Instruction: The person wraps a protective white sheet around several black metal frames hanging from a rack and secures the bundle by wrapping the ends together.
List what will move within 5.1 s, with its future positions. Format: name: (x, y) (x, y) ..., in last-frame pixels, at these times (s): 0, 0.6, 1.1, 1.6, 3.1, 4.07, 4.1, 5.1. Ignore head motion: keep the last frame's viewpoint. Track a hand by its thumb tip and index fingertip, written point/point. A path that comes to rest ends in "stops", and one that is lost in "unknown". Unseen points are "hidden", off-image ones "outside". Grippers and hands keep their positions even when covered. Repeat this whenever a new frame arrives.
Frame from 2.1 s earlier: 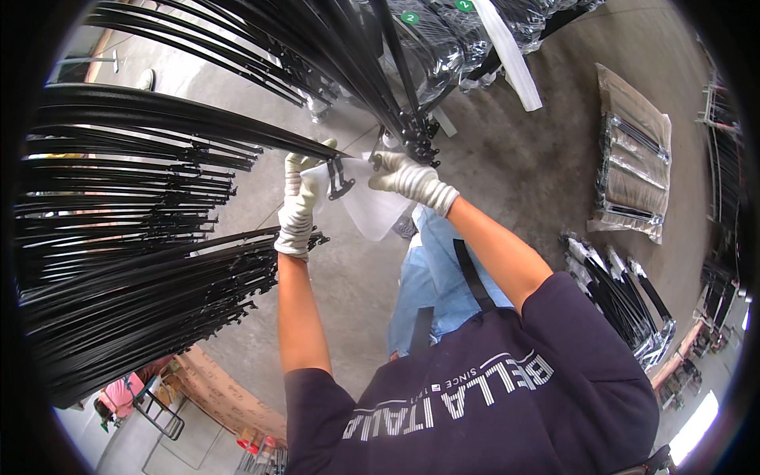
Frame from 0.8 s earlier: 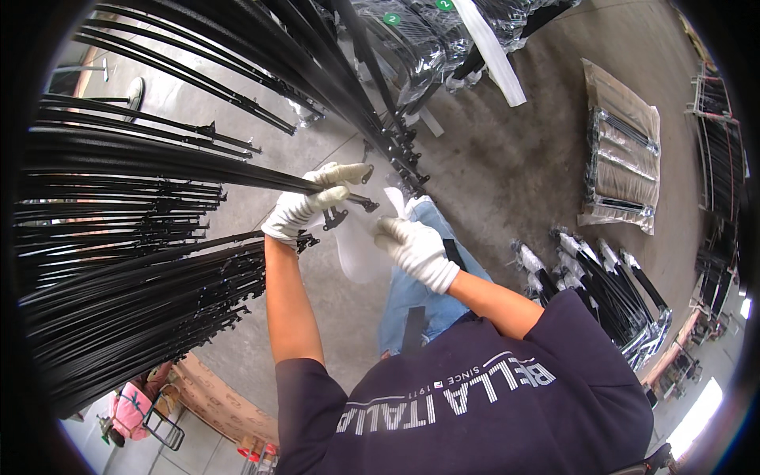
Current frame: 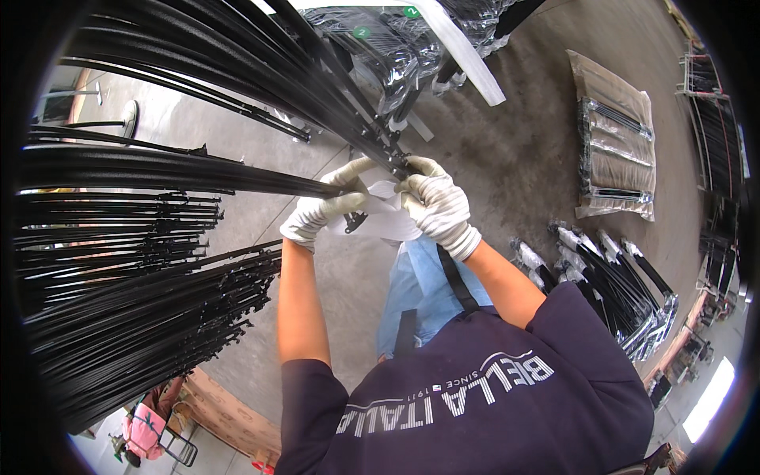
white protective foam sheet: (382, 220) (366, 231) (359, 236) (353, 236) (361, 268) (363, 271) (365, 273) (388, 230)
bundle of black metal frames: (178, 170) (185, 170) (184, 182) (177, 174) (183, 198) (178, 204) (178, 203) (185, 199)
left hand: (366, 201)/(377, 161) (356, 212)/(357, 194) (348, 218)/(350, 197) (344, 216)/(348, 203) (325, 226)/(333, 209) (328, 225)/(331, 211) (328, 224)/(332, 210) (338, 216)/(343, 193)
right hand: (403, 199)/(402, 189) (371, 238)/(369, 228) (358, 264)/(351, 250) (370, 233)/(365, 220) (371, 248)/(367, 252) (340, 244)/(341, 242) (337, 241)/(339, 239) (363, 198)/(357, 190)

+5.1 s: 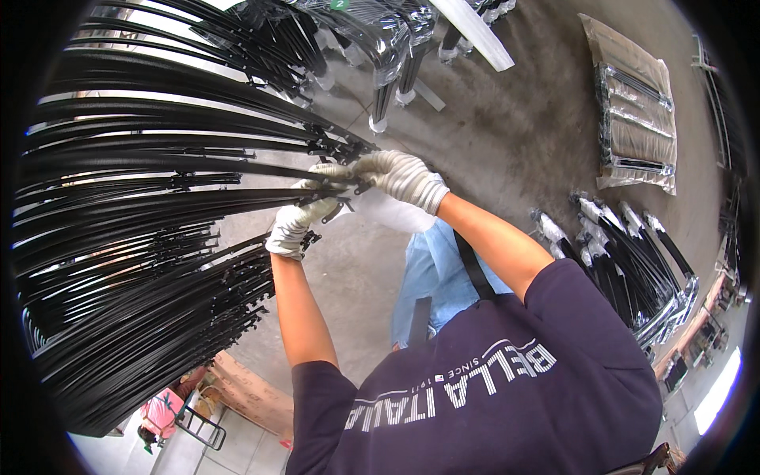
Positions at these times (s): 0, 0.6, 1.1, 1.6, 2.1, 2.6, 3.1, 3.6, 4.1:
white protective foam sheet: (392, 211) (403, 212) (395, 205) (365, 237) (343, 220) (359, 240) (348, 240) (353, 235) (387, 225)
bundle of black metal frames: (178, 202) (171, 213) (161, 204) (163, 193) (165, 225) (162, 248) (162, 228) (169, 210) (165, 211)
left hand: (335, 201)/(340, 176) (332, 219)/(333, 190) (319, 222)/(314, 204) (311, 201)/(314, 186) (316, 216)/(312, 196) (302, 235)/(303, 218) (298, 228)/(302, 214) (310, 215)/(313, 207) (307, 215)/(316, 183)
right hand: (364, 178)/(358, 170) (354, 177)/(346, 164) (335, 170)/(331, 163) (341, 170)/(344, 167) (335, 217)/(334, 209) (334, 208)/(332, 194) (338, 207)/(349, 201) (352, 196)/(361, 194) (355, 187)/(343, 175)

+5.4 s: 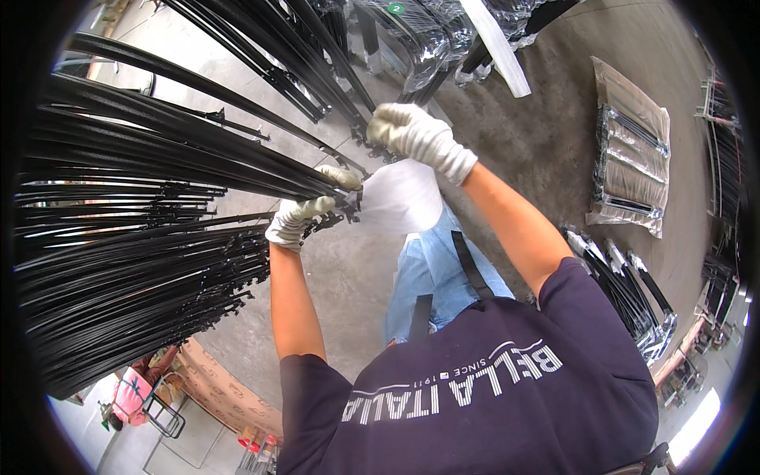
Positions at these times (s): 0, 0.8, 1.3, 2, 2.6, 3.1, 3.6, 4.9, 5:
white protective foam sheet: (399, 198) (414, 220) (402, 259) (371, 226) (356, 246) (349, 258) (346, 250) (346, 214) (349, 216)
bundle of black metal frames: (178, 148) (178, 142) (186, 159) (187, 137) (214, 117) (195, 125) (185, 155) (178, 158) (176, 158)
left hand: (333, 202)/(347, 182) (340, 217)/(347, 196) (329, 213)/(341, 180) (327, 254)/(315, 214) (304, 220)/(324, 200) (299, 206)/(302, 204) (314, 187)/(313, 173) (361, 205)/(371, 192) (366, 206)/(376, 198)
right hand: (369, 143)/(366, 137) (352, 188)/(362, 183) (365, 224)/(358, 210) (316, 255)/(309, 231) (325, 214)/(317, 164) (314, 221)/(304, 217) (322, 227)/(303, 194) (366, 211)/(386, 146) (377, 224)/(376, 143)

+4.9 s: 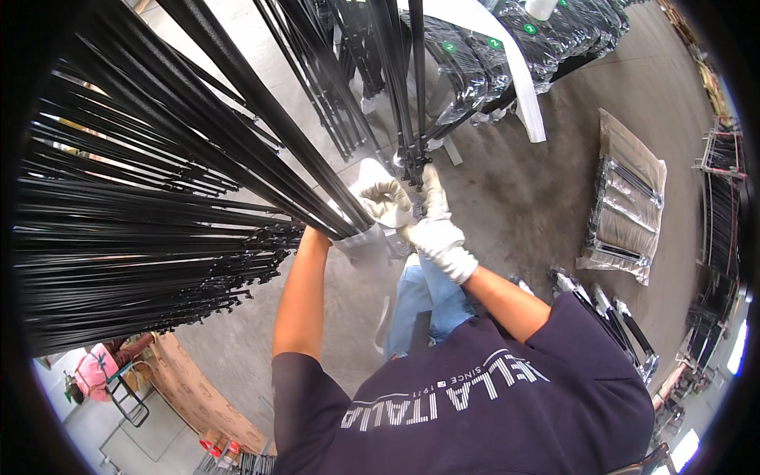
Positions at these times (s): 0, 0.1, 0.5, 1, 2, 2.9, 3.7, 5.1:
white protective foam sheet: (374, 226) (380, 226) (415, 241) (429, 248) (396, 216) (398, 256) (422, 231) (396, 226)
bundle of black metal frames: (220, 137) (220, 135) (207, 146) (226, 129) (186, 122) (185, 149) (219, 108) (230, 99)
left hand: (394, 218)/(402, 208) (400, 219)/(406, 213) (316, 217)/(381, 203) (377, 242)/(390, 224) (349, 200)/(320, 164) (375, 161)/(375, 151) (395, 170)/(387, 164) (390, 153)/(385, 158)
right hand: (390, 226)/(417, 169) (403, 238)/(413, 164) (440, 266)/(427, 244) (448, 266)/(433, 246) (397, 235)/(398, 234) (385, 233)/(385, 228) (408, 183)/(409, 177) (396, 187)/(395, 185)

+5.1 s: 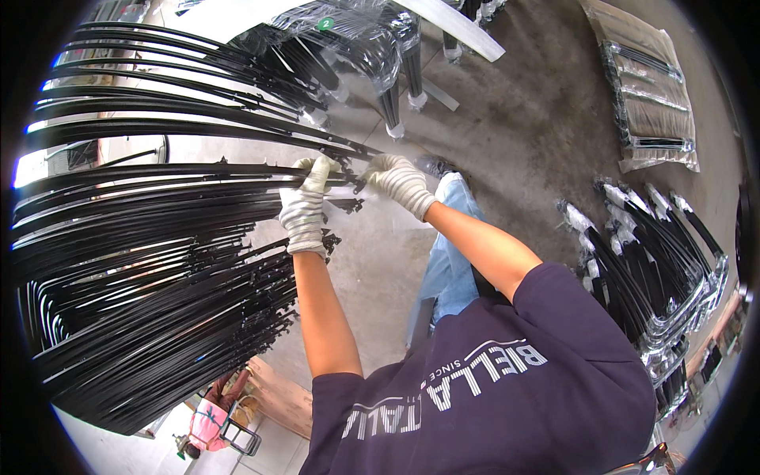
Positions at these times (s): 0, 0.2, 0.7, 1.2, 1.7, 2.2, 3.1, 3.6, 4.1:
white protective foam sheet: (382, 214) (380, 215) (383, 214) (363, 191) (374, 203) (414, 195) (424, 168) (411, 171) (398, 153)
left hand: (327, 158)/(328, 163) (322, 169)/(325, 162) (333, 162)/(330, 140) (328, 143)/(325, 128) (327, 152)/(323, 147) (325, 160)/(338, 148) (337, 168)/(339, 146) (335, 155)/(327, 145) (322, 159)/(298, 151)
right hand: (364, 177)/(366, 174) (354, 175)/(356, 169) (350, 164)/(353, 151) (348, 174)/(342, 162) (350, 181)/(348, 168) (354, 197)/(353, 188) (349, 181)/(332, 155) (351, 170)/(333, 149) (346, 168)/(332, 153)

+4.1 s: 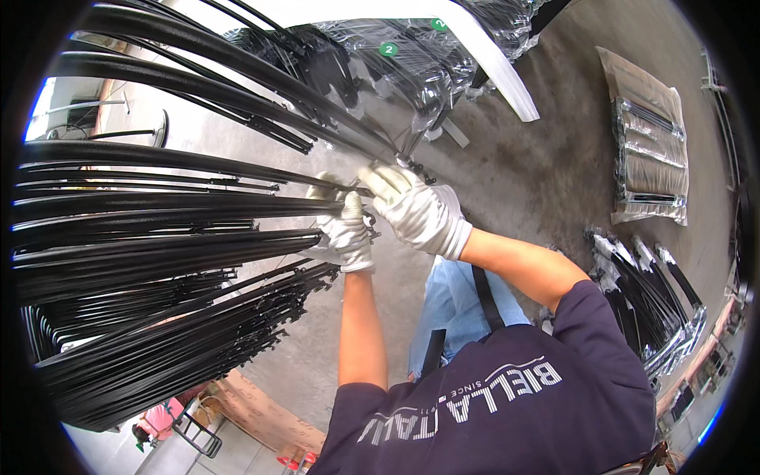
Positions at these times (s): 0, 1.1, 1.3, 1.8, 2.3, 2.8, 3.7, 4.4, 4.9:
white protective foam sheet: (437, 202) (404, 238) (405, 231) (422, 196) (415, 210) (395, 233) (378, 233) (387, 246) (399, 287)
bundle of black metal frames: (184, 220) (199, 211) (205, 206) (229, 197) (246, 178) (246, 179) (243, 199) (258, 203) (263, 228)
left hand: (355, 192)/(330, 178) (373, 186)/(370, 178) (375, 186)/(371, 182) (374, 178)/(364, 168) (365, 164)/(359, 159) (357, 174)/(347, 164) (352, 184)/(344, 173) (341, 206)/(342, 189) (384, 213)/(359, 173)
right hand: (382, 207)/(369, 188) (383, 234)/(383, 224) (382, 231)/(379, 221) (381, 219)/(383, 208) (373, 211)/(370, 185) (365, 220)/(363, 203) (368, 214)/(374, 209) (358, 199)/(361, 198) (367, 220)/(362, 220)

